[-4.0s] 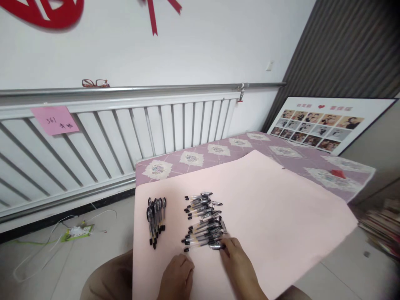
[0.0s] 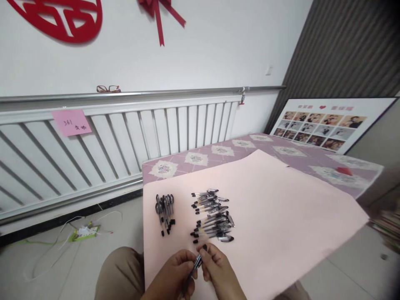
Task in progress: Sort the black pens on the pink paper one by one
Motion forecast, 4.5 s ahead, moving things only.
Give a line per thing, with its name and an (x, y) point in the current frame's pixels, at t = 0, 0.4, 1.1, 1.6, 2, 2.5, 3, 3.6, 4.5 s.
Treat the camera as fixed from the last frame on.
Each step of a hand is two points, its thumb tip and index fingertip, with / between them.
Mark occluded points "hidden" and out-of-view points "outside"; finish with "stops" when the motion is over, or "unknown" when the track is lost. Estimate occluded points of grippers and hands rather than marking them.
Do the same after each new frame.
black gel pen with clear barrel: (194, 268) (202, 244) (184, 247) (181, 245) (179, 248) (181, 245) (180, 243) (177, 241) (182, 249)
clear pen cap with black clip: (202, 254) (218, 245) (199, 255) (191, 260) (189, 260) (190, 261) hidden hidden hidden
left hand: (196, 261)/(196, 262) (180, 244)/(178, 238) (185, 244)/(185, 241) (187, 248)/(187, 247) (185, 247)/(184, 248) (187, 247)/(188, 249) (185, 243)/(186, 247) (174, 231)/(174, 232) (197, 254)/(194, 252)
right hand: (200, 247)/(198, 254) (218, 240)/(215, 241) (203, 250)/(201, 260) (190, 256)/(191, 273) (188, 260)/(192, 274) (190, 257)/(189, 275) (183, 267)/(182, 256) (193, 261)/(191, 275) (204, 250)/(202, 269)

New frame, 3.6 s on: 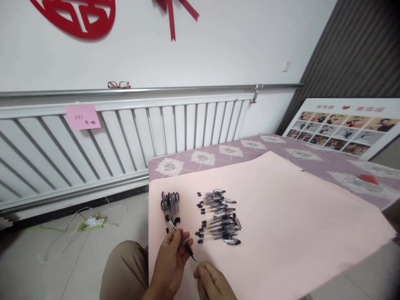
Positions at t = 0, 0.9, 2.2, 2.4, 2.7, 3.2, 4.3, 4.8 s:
black gel pen with clear barrel: (182, 240) (188, 249) (188, 250) (187, 251) (188, 252) (186, 251) (196, 258) (205, 267)
left hand: (179, 230)/(180, 231) (203, 256)/(200, 253) (202, 253)/(199, 252) (203, 255)/(199, 253) (202, 254)/(199, 253) (201, 253)/(198, 252) (213, 263)/(220, 259) (212, 266)/(219, 265)
right hand: (198, 262)/(196, 277) (210, 252)/(207, 271) (208, 259)/(210, 264) (208, 258)/(209, 266) (207, 260)/(209, 268) (208, 258)/(211, 266) (217, 260)/(214, 261) (219, 256)/(217, 263)

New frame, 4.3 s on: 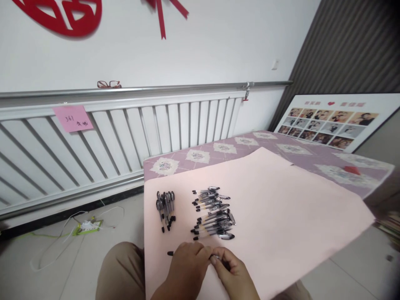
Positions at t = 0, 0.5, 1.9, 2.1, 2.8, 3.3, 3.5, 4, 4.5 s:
black gel pen with clear barrel: (191, 254) (200, 262) (201, 259) (201, 258) (199, 257) (202, 256) (206, 254) (212, 252) (200, 256)
clear pen cap with black clip: hidden hidden hidden hidden (222, 272) (225, 264) (227, 260) (228, 258) (232, 259)
left hand: (207, 258)/(214, 253) (206, 261)/(213, 259) (206, 258)/(210, 260) (206, 257)/(209, 260) (203, 256)/(206, 260) (205, 256)/(209, 260) (209, 254)/(213, 258) (214, 252)/(217, 255) (215, 250)/(218, 251)
right hand: (210, 255)/(208, 256) (213, 251)/(211, 258) (211, 254)/(213, 259) (216, 254)/(214, 255) (230, 261)/(227, 258) (229, 265)/(226, 267) (232, 262)/(228, 263) (232, 259)/(229, 259) (238, 261)/(235, 260)

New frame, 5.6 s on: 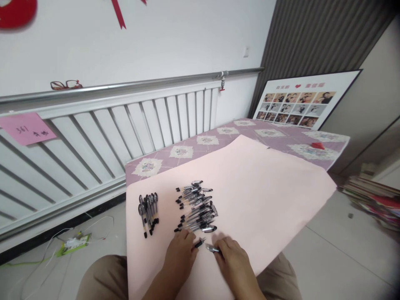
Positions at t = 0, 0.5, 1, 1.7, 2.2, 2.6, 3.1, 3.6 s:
black gel pen with clear barrel: (196, 246) (195, 243) (193, 240) (197, 240) (185, 238) stops
clear pen cap with black clip: (214, 249) (215, 249) (214, 248) (207, 244) (207, 241) (206, 239) (202, 239) (205, 238)
left hand: (193, 248)/(197, 241) (192, 244)/(197, 244) (189, 243)/(194, 240) (193, 240)/(197, 240) (166, 240)/(171, 240) (153, 243)/(156, 244) (150, 243)/(154, 245) (140, 241)/(145, 243)
right hand: (218, 250)/(216, 250) (220, 250)/(215, 248) (220, 250)/(215, 247) (213, 245)/(206, 241) (213, 243)/(206, 238) (211, 240)/(206, 236) (202, 235)/(200, 232) (153, 224)/(151, 219)

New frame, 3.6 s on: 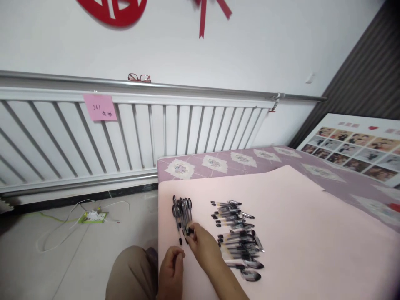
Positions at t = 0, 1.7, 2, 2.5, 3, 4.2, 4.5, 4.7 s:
black gel pen with clear barrel: (189, 219) (222, 291) outside outside outside outside outside outside
clear pen cap with black clip: (189, 205) (230, 277) (249, 299) outside outside outside outside outside
left hand: (182, 252)/(184, 255) (224, 296)/(222, 298) outside outside outside outside outside outside
right hand: (192, 236)/(190, 230) (241, 297)/(230, 291) (249, 299)/(241, 292) (265, 296)/(265, 297) (245, 299)/outside outside outside outside

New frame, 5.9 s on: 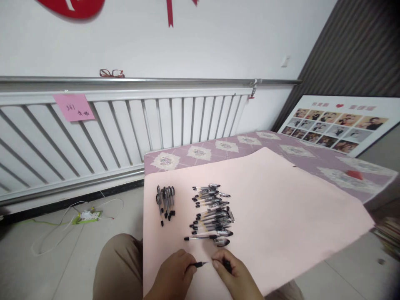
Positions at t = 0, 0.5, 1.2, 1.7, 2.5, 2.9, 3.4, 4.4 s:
black gel pen with clear barrel: (191, 266) (197, 257) (210, 254) (213, 252) (212, 252) (212, 252) (210, 250) (202, 251)
clear pen cap with black clip: (226, 266) (234, 260) (233, 258) (239, 256) (231, 257) (226, 254) (223, 251) (222, 243)
left hand: (191, 267)/(196, 270) (197, 260)/(203, 259) (208, 255)/(211, 254) (211, 253)/(213, 250) (209, 253)/(213, 252) (208, 255)/(213, 252) (207, 252)/(212, 250) (166, 215)/(168, 209)
right hand: (214, 259)/(215, 266) (225, 254)/(220, 252) (230, 254)/(224, 251) (233, 250)/(229, 246) (236, 258)/(230, 252) (233, 260)/(226, 252) (228, 254)/(225, 248) (223, 250)/(220, 248)

